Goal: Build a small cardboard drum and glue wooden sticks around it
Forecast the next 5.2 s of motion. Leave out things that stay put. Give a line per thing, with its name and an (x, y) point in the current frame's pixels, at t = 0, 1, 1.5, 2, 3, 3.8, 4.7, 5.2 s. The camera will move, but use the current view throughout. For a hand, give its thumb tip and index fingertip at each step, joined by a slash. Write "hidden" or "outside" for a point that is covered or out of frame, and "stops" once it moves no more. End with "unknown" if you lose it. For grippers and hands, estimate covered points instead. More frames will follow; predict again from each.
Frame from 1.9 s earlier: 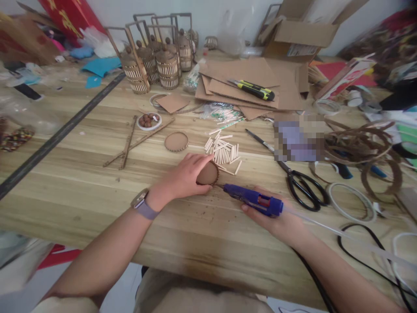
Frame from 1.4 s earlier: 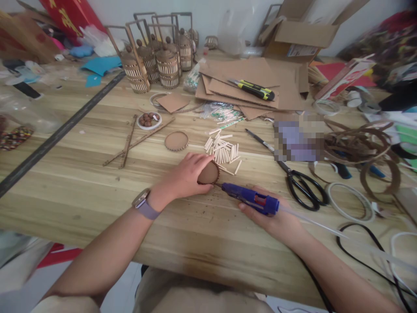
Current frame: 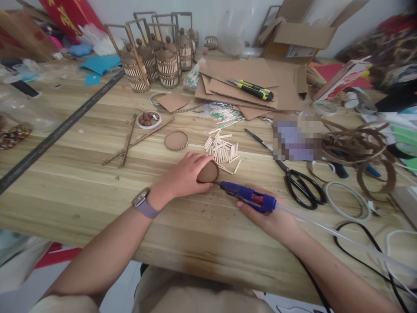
blue hot glue gun: (249, 197) (249, 197) (249, 197) (263, 187) (253, 216) stops
round rimmed cardboard disc: (207, 172) (207, 172) (208, 172) (209, 173) (212, 172) (212, 176) stops
short pale wooden stick: (237, 166) (237, 166) (237, 166) (237, 166) (237, 168) (223, 186) (216, 187) (216, 189)
left hand: (210, 184)/(216, 158) (210, 185)/(216, 157) (210, 185)/(216, 157) (212, 187)/(218, 156) (212, 184)/(222, 158) (215, 193)/(225, 164) (217, 194)/(226, 165) (217, 190)/(227, 167)
right hand: (237, 200)/(238, 203) (236, 200)/(237, 201) (236, 200)/(237, 200) (248, 192)/(248, 198) (242, 167)/(238, 168) (227, 185)/(222, 190) (218, 185)/(217, 192) (219, 186)/(217, 192)

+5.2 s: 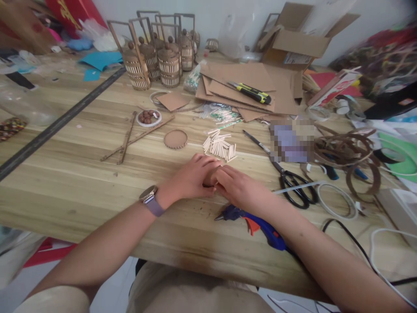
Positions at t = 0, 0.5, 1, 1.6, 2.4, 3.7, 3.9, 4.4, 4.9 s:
blue hot glue gun: (248, 217) (250, 209) (271, 199) (254, 182) (248, 191) (245, 192) stops
short pale wooden stick: (214, 187) (218, 183) (218, 183) (209, 179) stops
left hand: (215, 189)/(225, 166) (213, 186)/(224, 166) (212, 186)/(223, 168) (204, 182)/(218, 162) stops
right hand: (217, 184)/(215, 190) (261, 219)/(274, 225) (279, 222)/(283, 220) (241, 192)/(245, 199) (240, 196)/(236, 197) stops

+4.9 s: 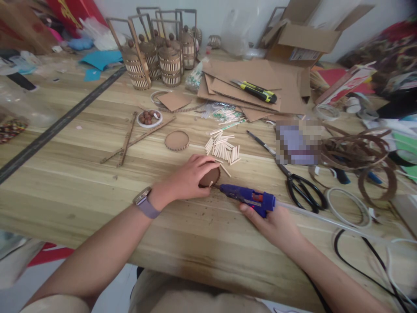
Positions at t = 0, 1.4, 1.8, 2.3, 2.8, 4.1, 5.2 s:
blue hot glue gun: (249, 197) (250, 210) (250, 210) (250, 210) (250, 210) (250, 210) (249, 206)
short pale wooden stick: (225, 170) (225, 170) (225, 169) (221, 182) (218, 184) (215, 185) (215, 183)
right hand: (241, 202)/(239, 199) (250, 187)/(260, 194) (234, 173)/(227, 168) (227, 182)/(220, 189) (225, 184)/(219, 190) (217, 185)/(214, 190) (261, 226)/(261, 223)

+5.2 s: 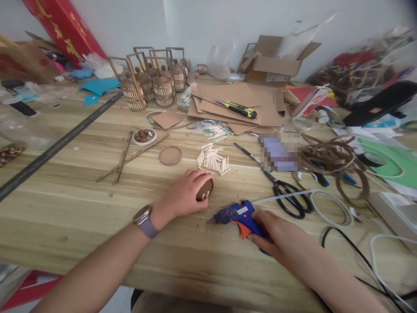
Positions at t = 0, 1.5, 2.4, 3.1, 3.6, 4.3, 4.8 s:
blue hot glue gun: (242, 215) (240, 205) (239, 206) (238, 206) (238, 206) (255, 202) (235, 213)
right hand: (254, 234)/(255, 231) (233, 210)/(234, 209) (231, 210)/(232, 209) (231, 210)/(232, 209) (231, 210)/(232, 212) (249, 205)/(251, 225) (236, 214)/(239, 219)

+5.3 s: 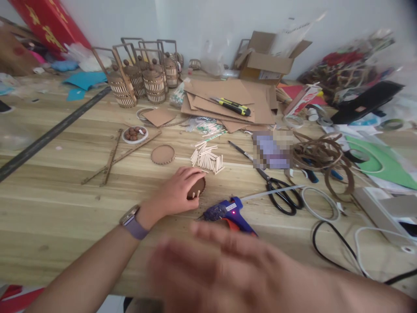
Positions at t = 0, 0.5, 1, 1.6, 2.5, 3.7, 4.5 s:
blue hot glue gun: (231, 210) (231, 210) (231, 210) (231, 210) (231, 210) (231, 210) (253, 178)
short pale wooden stick: hidden hidden (216, 169) (202, 193) (201, 191) stops
right hand: (207, 236)/(202, 225) (224, 173)/(222, 175) (220, 174)/(211, 170) (205, 193)/(202, 194) (203, 188)/(202, 193) (240, 231)/(245, 229) (238, 193)/(248, 193)

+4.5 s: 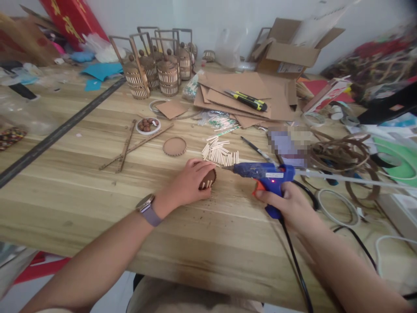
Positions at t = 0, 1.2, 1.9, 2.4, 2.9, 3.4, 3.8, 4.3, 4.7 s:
blue hot glue gun: (268, 176) (251, 190) (247, 192) (244, 194) stops
right hand: (252, 189)/(262, 190) (240, 196)/(235, 192) (240, 198)/(234, 194) (237, 200)/(232, 196) stops

